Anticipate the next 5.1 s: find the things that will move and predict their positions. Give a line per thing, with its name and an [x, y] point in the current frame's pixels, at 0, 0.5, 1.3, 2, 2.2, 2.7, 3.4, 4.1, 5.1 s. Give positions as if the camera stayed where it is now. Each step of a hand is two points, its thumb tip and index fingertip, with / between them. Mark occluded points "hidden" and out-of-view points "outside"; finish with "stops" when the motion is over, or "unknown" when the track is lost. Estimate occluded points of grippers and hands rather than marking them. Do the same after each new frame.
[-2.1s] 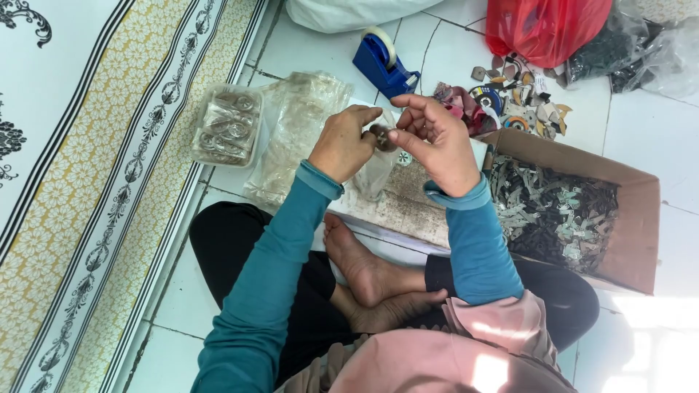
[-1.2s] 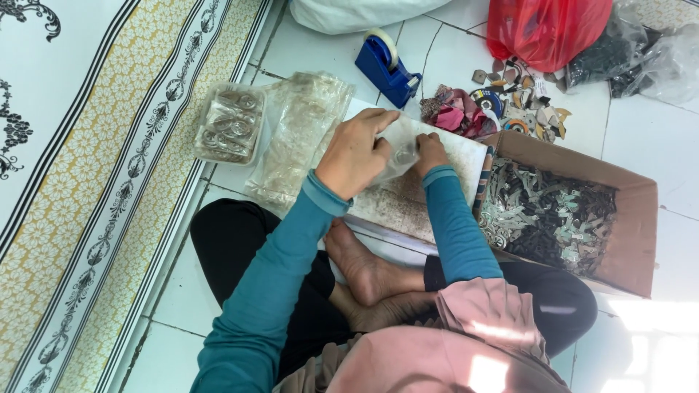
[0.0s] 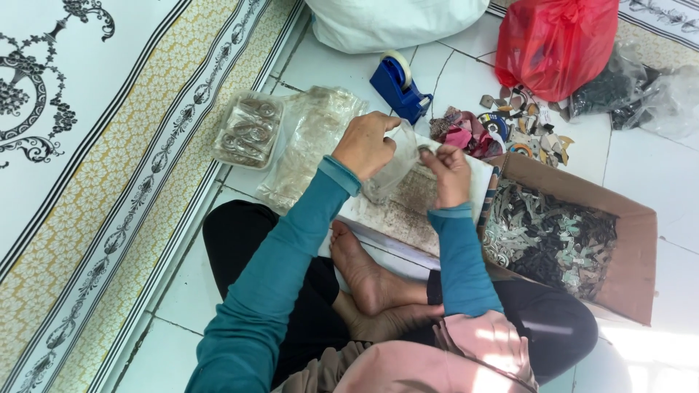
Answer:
clear plastic bag: [391, 166] [378, 166] [383, 148] [392, 170] [397, 167] [388, 179] [380, 186] [436, 218] [393, 217]
round spoked metal disc: [425, 154] hidden hidden hidden hidden hidden hidden hidden [391, 177]
left hand: [389, 137]/[400, 120] [383, 126]/[391, 108] [315, 175]/[321, 166] [313, 179]/[321, 169] [313, 182]/[320, 170] [310, 183]/[317, 171] [332, 194]/[337, 185] [386, 218]/[383, 202] [374, 169]/[372, 155]
right hand: [418, 150]/[433, 148] [385, 144]/[389, 126] [405, 146]/[413, 139] [408, 152]/[413, 145] [415, 155]/[422, 150] [403, 173]/[410, 167] [403, 195]/[405, 181] [498, 216]/[497, 210] [415, 275]/[404, 269]

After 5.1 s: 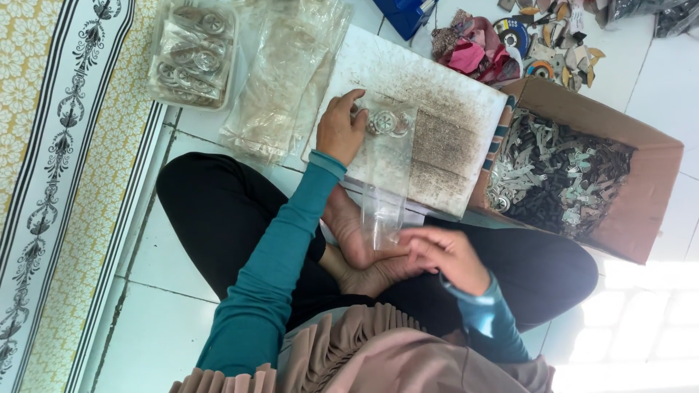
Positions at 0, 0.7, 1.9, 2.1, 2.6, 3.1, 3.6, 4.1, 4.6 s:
clear plastic bag: [387, 172] [375, 159] [377, 162] [373, 162] [378, 161] [380, 160] [384, 159] [386, 155] [390, 156]
round metal disc: [401, 124] [394, 121] [387, 117] [386, 117] [394, 116] stops
round spoked metal disc: [384, 121] [371, 120] [363, 118] [366, 119] [369, 116] [370, 115] stops
left hand: [363, 110]/[360, 91] [357, 125]/[359, 102] [366, 127]/[364, 107] [365, 128]/[364, 107] [356, 127]/[361, 101] [366, 128]/[362, 105] [358, 133]/[362, 110] [357, 179]/[385, 170] [373, 200]/[383, 187]
right hand: [412, 242]/[400, 234] [393, 133]/[418, 107] [376, 130]/[397, 100] [381, 130]/[392, 104] [409, 131]/[393, 116] [409, 125]/[415, 109] [431, 144]/[418, 121] [418, 209]/[396, 176] [403, 199]/[396, 187]

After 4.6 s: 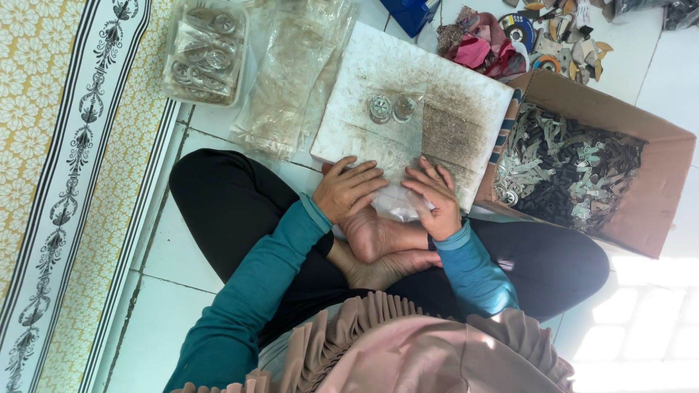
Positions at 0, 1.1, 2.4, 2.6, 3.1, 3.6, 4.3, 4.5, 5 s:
clear plastic bag: [394, 151] [393, 126] [396, 137] [396, 134] [395, 129] stops
left hand: [378, 195]/[388, 182] [406, 186]/[403, 157] [391, 174]/[393, 161] [392, 173]/[394, 156] [391, 168]/[396, 160] [381, 155]/[384, 148] [374, 136]/[372, 132] [371, 135]/[377, 116] [391, 151]/[396, 131]
right hand: [408, 193]/[401, 181] [388, 146]/[387, 138] [397, 181]/[400, 147] [406, 166]/[403, 153] [407, 164]/[402, 157] [411, 154]/[412, 145] [414, 143]/[418, 129] [412, 144]/[412, 133] [400, 159]/[408, 131]

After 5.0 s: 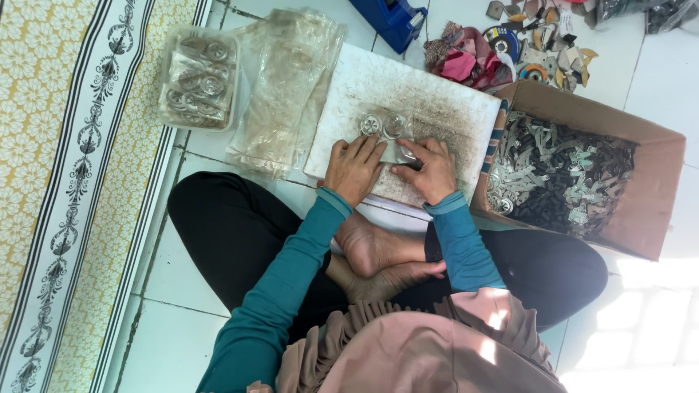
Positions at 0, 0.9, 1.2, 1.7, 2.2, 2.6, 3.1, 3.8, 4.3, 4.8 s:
left hand: [383, 161]/[387, 142] [379, 155]/[390, 125] [374, 146]/[379, 131] [370, 127]/[361, 134] [370, 145]/[370, 141] [371, 149]/[373, 143] [370, 138]/[373, 118] [407, 162]/[398, 124] [406, 162]/[405, 127] [406, 164]/[406, 128]
right hand: [393, 169]/[399, 141] [404, 155]/[393, 126] [404, 145]/[403, 123] [402, 119]/[407, 108] [409, 142]/[415, 125] [407, 143]/[409, 132] [405, 124]/[409, 112] [403, 114]/[407, 104] [424, 24]/[423, 16] [418, 21]/[417, 14]

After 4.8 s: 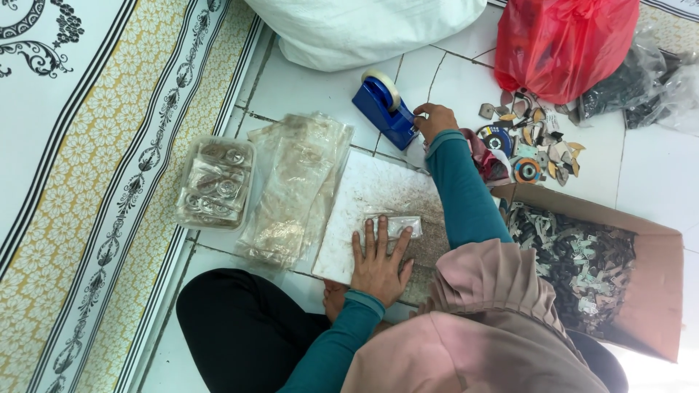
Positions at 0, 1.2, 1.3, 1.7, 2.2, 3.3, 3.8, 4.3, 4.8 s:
clear plastic bag: [393, 226] [394, 223] [395, 223] [398, 225] [392, 223] [387, 223] [391, 229] [394, 240] [298, 243]
right hand: [417, 119]/[417, 113] [418, 129]/[423, 127] [417, 134]/[422, 132] [427, 140]/[426, 140] [425, 170]/[423, 168] [395, 206]/[418, 195] [401, 222]/[415, 201] [407, 223]/[420, 201] [313, 232]/[314, 207]

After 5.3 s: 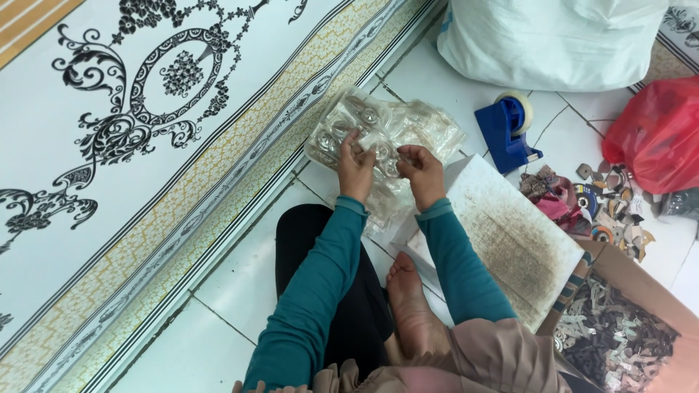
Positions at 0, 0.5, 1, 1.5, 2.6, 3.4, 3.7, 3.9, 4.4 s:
clear plastic bag: [382, 153] [354, 114] [362, 115] [392, 120] stops
round metal disc: hidden [362, 123] [377, 122] stops
pink and red cloth: [559, 204] [559, 204] [559, 204] [559, 204] [495, 305] [464, 278] [444, 266] [471, 263] [491, 248]
left hand: [372, 149]/[355, 131] [359, 138]/[349, 116] [361, 144]/[353, 123] [401, 155]/[400, 141] [525, 279]/[519, 266] [505, 259]/[504, 251] [522, 266]/[527, 258] [509, 263]/[516, 260] [520, 259]/[549, 266]
right hand: [397, 162]/[400, 147] [382, 157]/[372, 129] [402, 175]/[397, 153] [516, 207]/[517, 195] outside [581, 303]/[573, 278] [521, 284]/[520, 249] [549, 276]/[560, 244] [558, 252]/[573, 231]

